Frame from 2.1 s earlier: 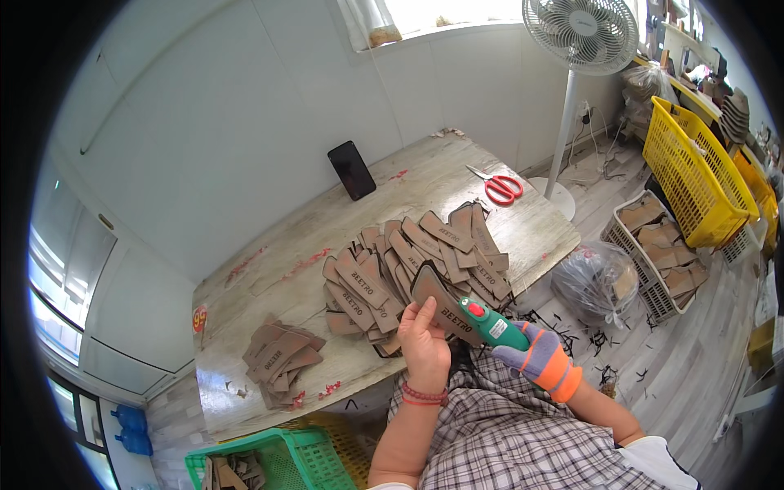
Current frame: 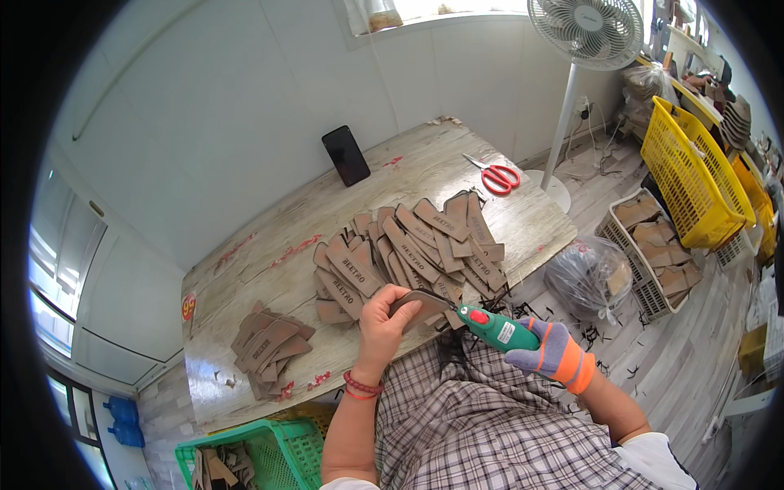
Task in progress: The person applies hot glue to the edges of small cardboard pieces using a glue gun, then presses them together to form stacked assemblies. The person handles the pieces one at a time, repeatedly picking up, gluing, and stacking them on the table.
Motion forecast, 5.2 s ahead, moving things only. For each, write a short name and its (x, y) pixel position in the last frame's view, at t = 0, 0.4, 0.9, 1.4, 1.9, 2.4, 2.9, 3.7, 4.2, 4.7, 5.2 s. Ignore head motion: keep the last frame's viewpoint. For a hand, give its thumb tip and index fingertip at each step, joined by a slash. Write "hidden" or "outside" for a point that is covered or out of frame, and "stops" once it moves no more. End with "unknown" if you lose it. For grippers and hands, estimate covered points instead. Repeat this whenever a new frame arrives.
green handheld power tool with red switch: (496, 330) (494, 335) (498, 317) (489, 330) (489, 328) (487, 331) (486, 333) (489, 330) (484, 317) (485, 316) (491, 310)
brown BEETRO piece: (423, 306) (425, 314) (398, 280) (377, 274) (424, 275) (392, 303) (399, 301) (249, 337) stops
brown BEETRO piece: (353, 267) (353, 267) (353, 267) (353, 267) (353, 267) (353, 267) (353, 267) (353, 267) (358, 265) (430, 290) (447, 293)
left hand: (417, 303)/(417, 303) (424, 314)/(420, 312) (390, 278)/(383, 276) (364, 306)/(366, 302) (427, 310)/(423, 298) (423, 307)/(421, 301) (431, 312)/(430, 307) (330, 267)/(324, 275) (338, 264)/(333, 259) (409, 283)/(405, 285) (438, 294)/(436, 293)
right hand: (506, 358)/(508, 335) (504, 362)/(504, 333) (501, 349)/(504, 325) (492, 360)/(497, 332) (492, 356)/(497, 332) (490, 360)/(498, 336) (491, 362)/(496, 333) (492, 359)/(498, 333) (485, 347)/(493, 325) (487, 347)/(495, 322) (492, 342)/(499, 317)

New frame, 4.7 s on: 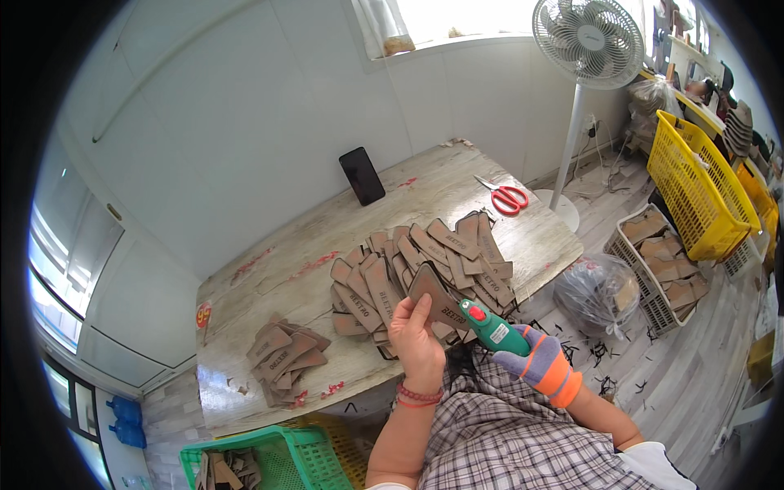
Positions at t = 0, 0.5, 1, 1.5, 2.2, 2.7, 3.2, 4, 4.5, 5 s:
green handheld power tool with red switch: (494, 330) (499, 324) (503, 325) (502, 328) (497, 347) (494, 353) (497, 346) (488, 336) (493, 325) (503, 317)
brown BEETRO piece: (442, 304) (458, 307) (454, 329) (442, 331) (425, 326) (430, 339) (278, 345) (270, 352) stops
brown BEETRO piece: (381, 293) (381, 293) (381, 293) (381, 293) (381, 293) (381, 293) (381, 293) (381, 291) (447, 303) (466, 308)
left hand: (423, 298)/(419, 300) (450, 308)/(447, 308) (443, 317)/(445, 310) (434, 313)/(437, 309) (420, 321)/(419, 322) (431, 337)/(427, 334) (294, 331)/(292, 332) (374, 286)/(368, 277) (425, 292)/(425, 289) (453, 306)/(455, 305)
right hand: (494, 358)/(503, 336) (500, 353)/(507, 330) (504, 354)/(511, 330) (506, 356)/(510, 333) (505, 374)/(508, 350) (504, 378)/(505, 352) (501, 372)/(505, 350) (491, 361)/(497, 342) (495, 353)/(503, 334) (504, 347)/(510, 327)

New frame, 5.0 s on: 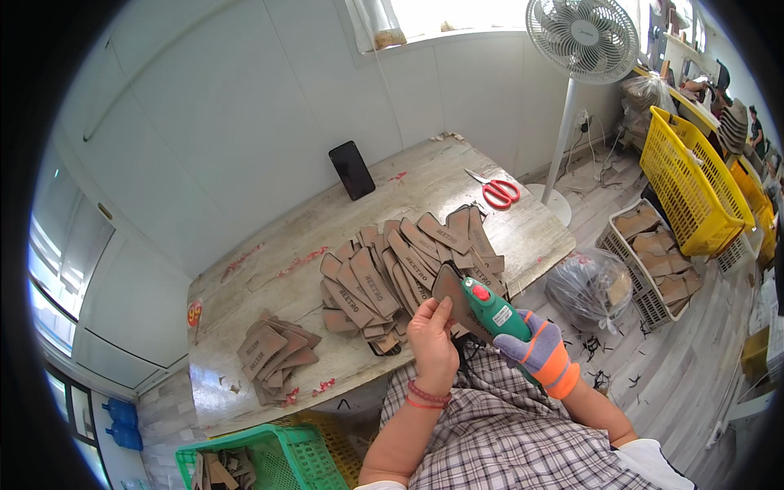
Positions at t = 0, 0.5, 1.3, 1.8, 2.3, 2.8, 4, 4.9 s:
green handheld power tool with red switch: (495, 311) (497, 316) (496, 328) (493, 339) (475, 337) (487, 336) (492, 314) (494, 317)
brown BEETRO piece: (457, 301) (442, 326) (423, 310) (419, 317) (419, 338) (263, 347) stops
brown BEETRO piece: (374, 283) (374, 283) (374, 283) (374, 283) (374, 283) (374, 283) (444, 289) (434, 321)
left hand: (443, 300)/(446, 299) (431, 307)/(434, 299) (415, 304)/(417, 304) (415, 313)/(413, 312) (411, 330)/(406, 327) (349, 281)/(331, 268) (431, 289)/(429, 286) (426, 303)/(429, 298)
right hand: (496, 341)/(502, 321) (500, 345)/(504, 325) (500, 357)/(502, 333) (501, 367)/(503, 340) (485, 364)/(489, 339) (493, 361)/(495, 342) (492, 342)/(498, 325) (498, 347)/(501, 327)

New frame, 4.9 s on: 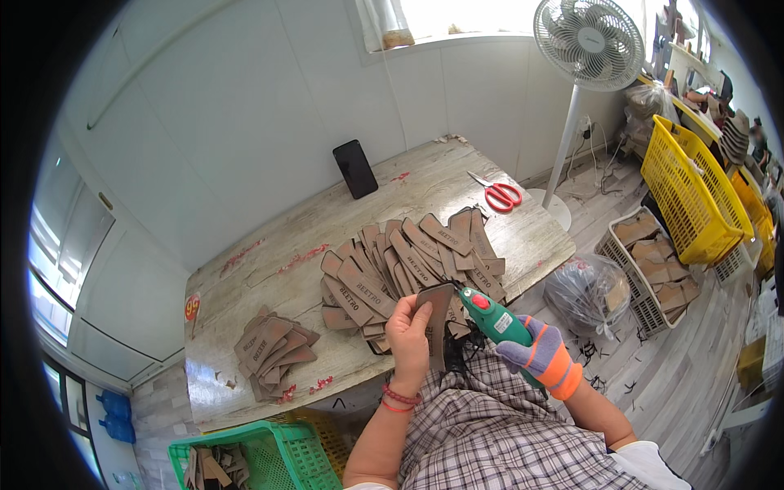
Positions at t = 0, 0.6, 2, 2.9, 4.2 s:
green handheld power tool with red switch: (495, 318) (495, 333) (487, 337) (478, 325) (492, 323)
brown BEETRO piece: (435, 321) (421, 310) (255, 342) stops
brown BEETRO piece: (368, 290) (368, 290) (368, 290) (423, 302) (431, 330)
left hand: (427, 303)/(431, 298) (416, 307)/(415, 307) (317, 294)/(296, 282) (400, 293)/(397, 297) (423, 308)/(428, 307)
right hand: (498, 348)/(502, 329) (503, 362)/(503, 341) (492, 363)/(495, 344) (480, 355)/(487, 332) (495, 351)/(499, 333)

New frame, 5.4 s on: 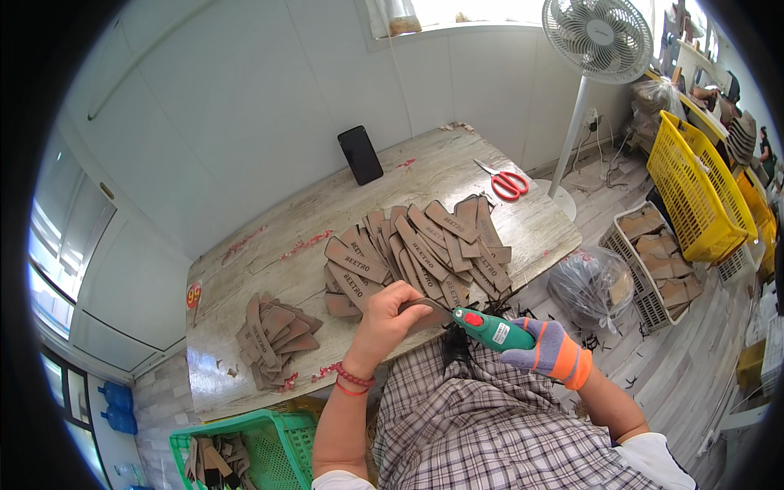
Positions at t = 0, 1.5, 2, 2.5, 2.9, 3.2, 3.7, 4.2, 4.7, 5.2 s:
green handheld power tool with red switch: (494, 331) (480, 333) (481, 332) (484, 332) (481, 328) (482, 330) (480, 313) (485, 309) (491, 306) (491, 311)
brown BEETRO piece: (426, 312) (387, 300) (393, 301) (391, 298) (321, 307) (258, 320) stops
brown BEETRO piece: (356, 261) (356, 261) (356, 261) (356, 261) (356, 261) (356, 261) (366, 256) (438, 288) (462, 314) (432, 321)
left hand: (427, 310)/(420, 309) (418, 310)/(420, 304) (425, 313)/(427, 308) (426, 311)/(427, 306) (347, 308)/(348, 304) (317, 275)/(308, 278) (348, 251)/(343, 249) (416, 276)/(417, 277) (442, 298)/(444, 295) (422, 296)/(427, 292)
right hand: (502, 360)/(504, 330) (484, 362)/(492, 336) (488, 362)/(493, 335) (488, 360)/(494, 335) (484, 356)/(490, 331) (485, 357)/(492, 334) (483, 344)/(490, 322) (484, 338)/(494, 314) (492, 336)/(499, 313) (492, 343)/(499, 318)

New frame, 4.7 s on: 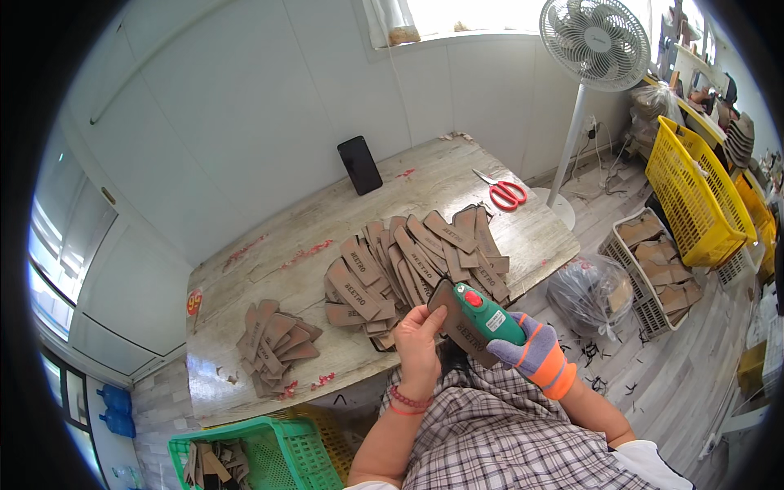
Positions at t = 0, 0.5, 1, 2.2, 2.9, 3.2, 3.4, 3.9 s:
green handheld power tool with red switch: (489, 316) (489, 321) (490, 326) (478, 338) (478, 342) (475, 344) (475, 343) (484, 338)
brown BEETRO piece: (461, 323) (431, 331) (421, 317) (422, 333) (375, 314) (379, 313) (383, 314) (262, 315)
left hand: (440, 308)/(442, 306) (420, 306)/(425, 302) (414, 304)/(413, 306) (424, 324)/(420, 323) (410, 324)/(412, 320) (413, 323)/(414, 316) (418, 324)/(418, 317) (304, 305)/(309, 309)
right hand: (490, 346)/(496, 322) (489, 352)/(497, 328) (492, 356)/(496, 331) (485, 365)/(490, 339) (482, 370)/(490, 345) (480, 373)/(488, 346) (480, 373)/(486, 347) (483, 365)/(492, 343)

